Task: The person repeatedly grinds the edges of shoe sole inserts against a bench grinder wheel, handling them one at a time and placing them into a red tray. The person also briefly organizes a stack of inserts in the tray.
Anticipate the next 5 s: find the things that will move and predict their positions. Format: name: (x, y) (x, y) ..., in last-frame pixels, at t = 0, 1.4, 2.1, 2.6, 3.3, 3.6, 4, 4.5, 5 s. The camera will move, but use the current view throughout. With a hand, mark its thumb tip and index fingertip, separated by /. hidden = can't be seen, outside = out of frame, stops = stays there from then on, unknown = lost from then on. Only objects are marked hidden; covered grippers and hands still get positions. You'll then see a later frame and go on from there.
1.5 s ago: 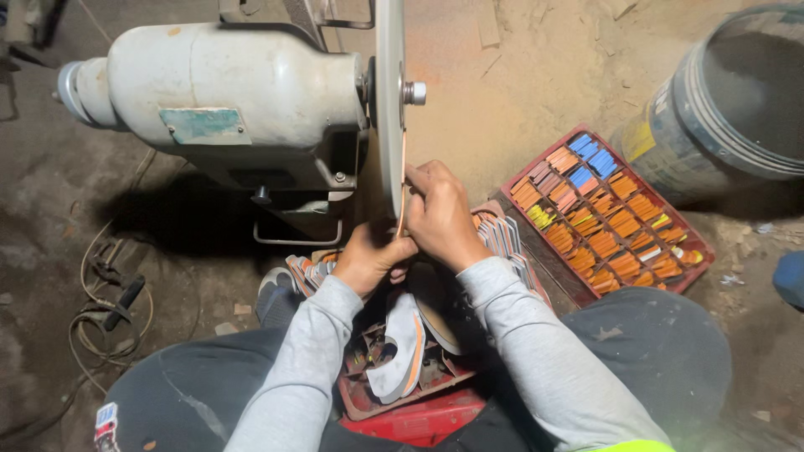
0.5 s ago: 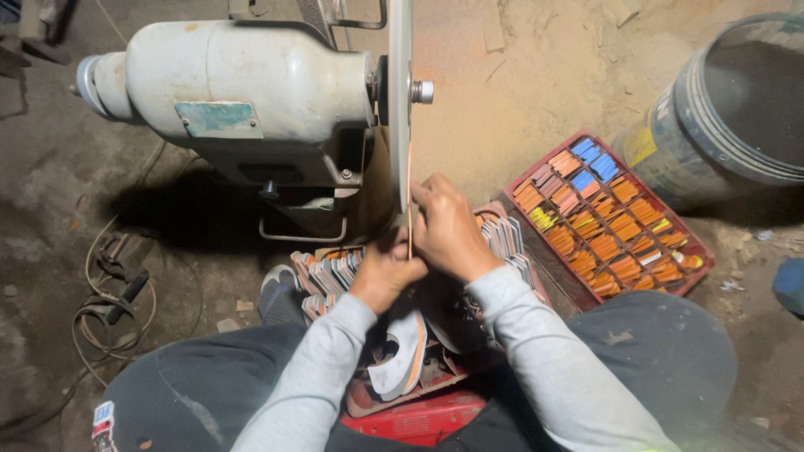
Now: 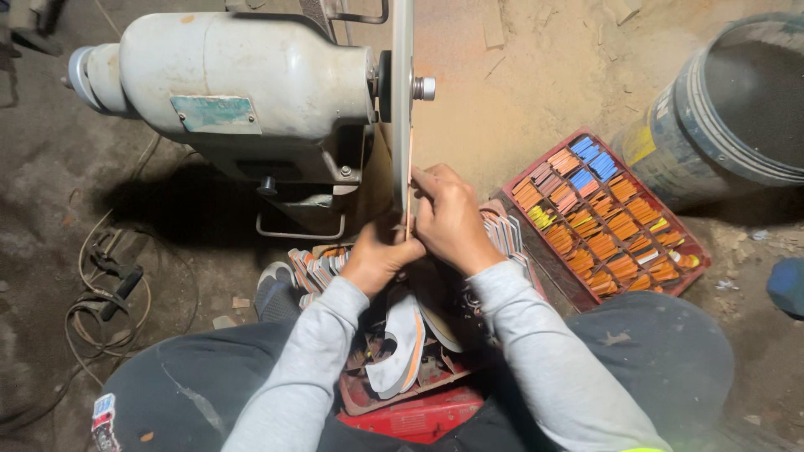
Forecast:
orange curved sole insert: (410, 188) (408, 189) (439, 235) (408, 186) (415, 215) (408, 180) (407, 242) (409, 181) (404, 218)
left hand: (421, 246)/(416, 222) (422, 246)/(414, 238) (427, 286)/(411, 244) (416, 242)/(417, 225) (426, 271)/(414, 242) (418, 232)/(415, 232) (416, 305)/(416, 280) (416, 239)/(415, 224) (410, 282)/(415, 272)
right hand: (429, 199)/(408, 167) (428, 195)/(410, 170) (447, 226)/(451, 230) (432, 199)/(413, 166) (442, 219)/(418, 199) (430, 197)/(411, 156) (430, 256)/(409, 237) (433, 203)/(413, 163) (423, 244)/(410, 205)

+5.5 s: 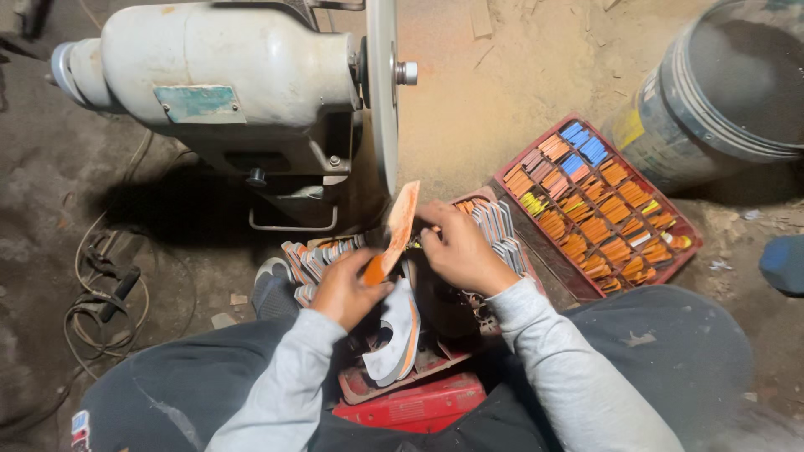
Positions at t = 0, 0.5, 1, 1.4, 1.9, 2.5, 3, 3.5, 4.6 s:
orange curved sole insert: (400, 230) (409, 237) (423, 235) (399, 179) (398, 202) (399, 185) (403, 209) (397, 193) (410, 223)
left hand: (389, 288)/(378, 253) (423, 298)/(414, 282) (410, 283)/(393, 219) (416, 231)/(408, 210) (411, 251)/(412, 234) (412, 239)/(415, 219) (421, 259)/(402, 225) (408, 246)/(414, 227) (420, 269)/(395, 232)
right hand: (430, 235)/(408, 213) (413, 278)/(410, 238) (447, 234)/(433, 214) (426, 181)/(402, 152) (425, 208)/(403, 179) (424, 187)/(399, 159) (436, 200)/(413, 185) (423, 204)/(399, 172) (448, 217)/(431, 211)

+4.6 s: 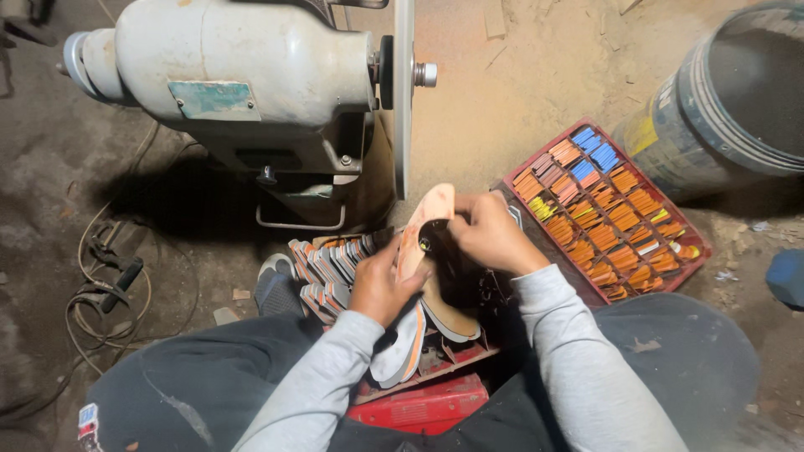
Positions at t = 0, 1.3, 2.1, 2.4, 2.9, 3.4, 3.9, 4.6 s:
orange curved sole insert: (420, 226) (432, 237) (416, 192) (409, 176) (403, 257) (404, 272) (408, 182) (400, 311)
tan and white curved sole insert: (445, 314) (445, 314) (445, 314) (445, 314) (445, 314) (445, 314) (445, 314) (429, 283)
left hand: (428, 273)/(404, 234) (394, 258)/(373, 215) (420, 247)/(423, 218) (413, 235)/(418, 214) (402, 319)/(413, 281) (388, 329)/(392, 287) (413, 232)/(415, 212) (387, 370)/(379, 345)
right hand: (459, 222)/(441, 215) (457, 227)/(464, 223) (437, 210)/(419, 191) (427, 187)/(414, 155) (431, 265)/(409, 249) (443, 277)/(424, 260) (427, 194)/(412, 155) (458, 317)/(459, 309)

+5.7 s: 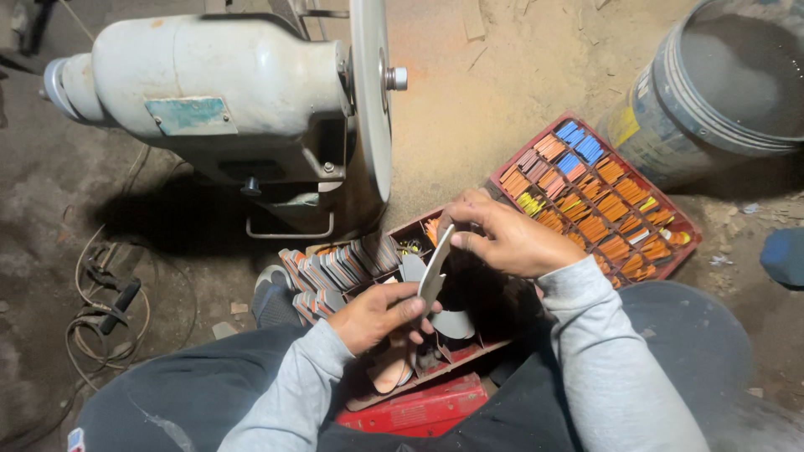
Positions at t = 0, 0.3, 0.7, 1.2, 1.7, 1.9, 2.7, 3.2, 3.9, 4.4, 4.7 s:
tan and white curved sole insert: (435, 267) (405, 206) (391, 177) (406, 232) (392, 186) (404, 208) (391, 221) (396, 188) (412, 258) (405, 245) (390, 179)
left hand: (420, 304)/(435, 308) (415, 262)/(417, 245) (403, 231)/(404, 226) (403, 282)/(384, 249) (405, 250)/(403, 227) (410, 263)/(398, 235) (405, 283)/(405, 263) (404, 244)/(403, 232) (425, 312)/(405, 301) (421, 284)/(392, 224) (412, 238)/(403, 213)
right hand: (454, 243)/(445, 233) (413, 192)/(417, 167) (417, 186)/(395, 152) (440, 219)/(415, 207) (419, 197)/(396, 168) (434, 210)/(410, 191) (416, 230)/(395, 209) (419, 200)/(395, 159) (425, 300)/(404, 246) (431, 214)/(428, 207) (419, 189)/(395, 158)

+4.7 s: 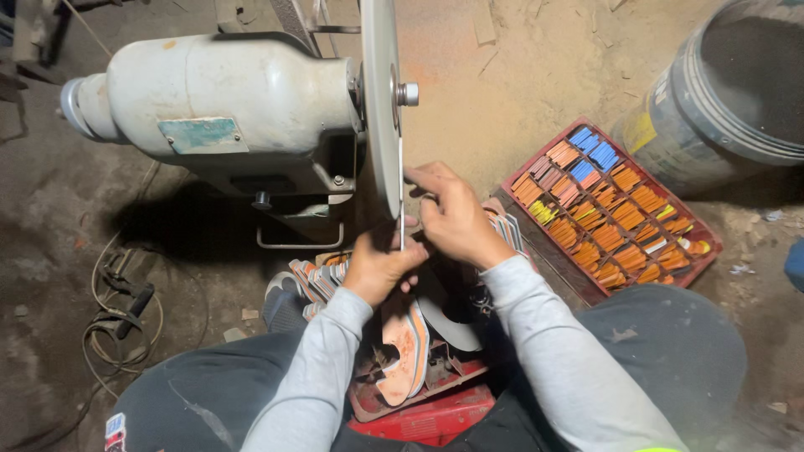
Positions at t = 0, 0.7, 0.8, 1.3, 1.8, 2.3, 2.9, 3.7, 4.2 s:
tan and white curved sole insert: (401, 195) (407, 262) (407, 247) (402, 190) (414, 258) (421, 266) (430, 240) (397, 244) (390, 308)
left hand: (423, 251)/(413, 225) (428, 300)/(404, 264) (426, 294)/(391, 259) (417, 238)/(418, 221) (404, 297)/(379, 259) (406, 292)/(372, 250) (441, 294)/(404, 242) (407, 292)/(414, 278) (358, 340)/(345, 299)
right hand: (430, 203)/(406, 171) (443, 247)/(417, 240) (449, 239)/(425, 238) (423, 198)/(401, 172) (463, 245)/(441, 244) (453, 264)/(450, 262) (432, 251)/(436, 229) (421, 251)/(399, 215) (439, 303)/(412, 287)

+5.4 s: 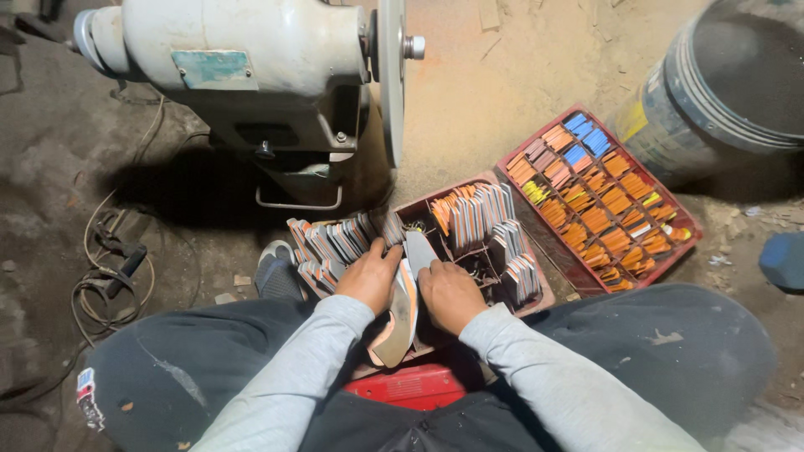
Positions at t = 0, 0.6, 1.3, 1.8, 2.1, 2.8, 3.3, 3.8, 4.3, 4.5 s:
gray curved sole insert: (420, 256) (428, 196) (401, 162) (409, 203) (402, 170) (402, 154) (399, 184) (404, 155) (399, 171) (400, 212)
left hand: (390, 280)/(397, 250) (426, 264)/(418, 235) (411, 222)/(413, 208) (411, 261)/(399, 226) (414, 235)/(411, 209) (414, 216)/(409, 202) (410, 248)/(410, 228) (415, 221)/(410, 198) (406, 234)/(405, 216) (395, 261)/(381, 227)
right hand: (436, 297)/(431, 284) (420, 233)/(434, 183) (421, 170)/(403, 122) (438, 189)/(416, 175) (407, 172)/(400, 134) (418, 162)/(402, 120) (406, 201)/(404, 169) (423, 170)/(403, 134) (403, 190)/(403, 157) (425, 218)/(398, 204)

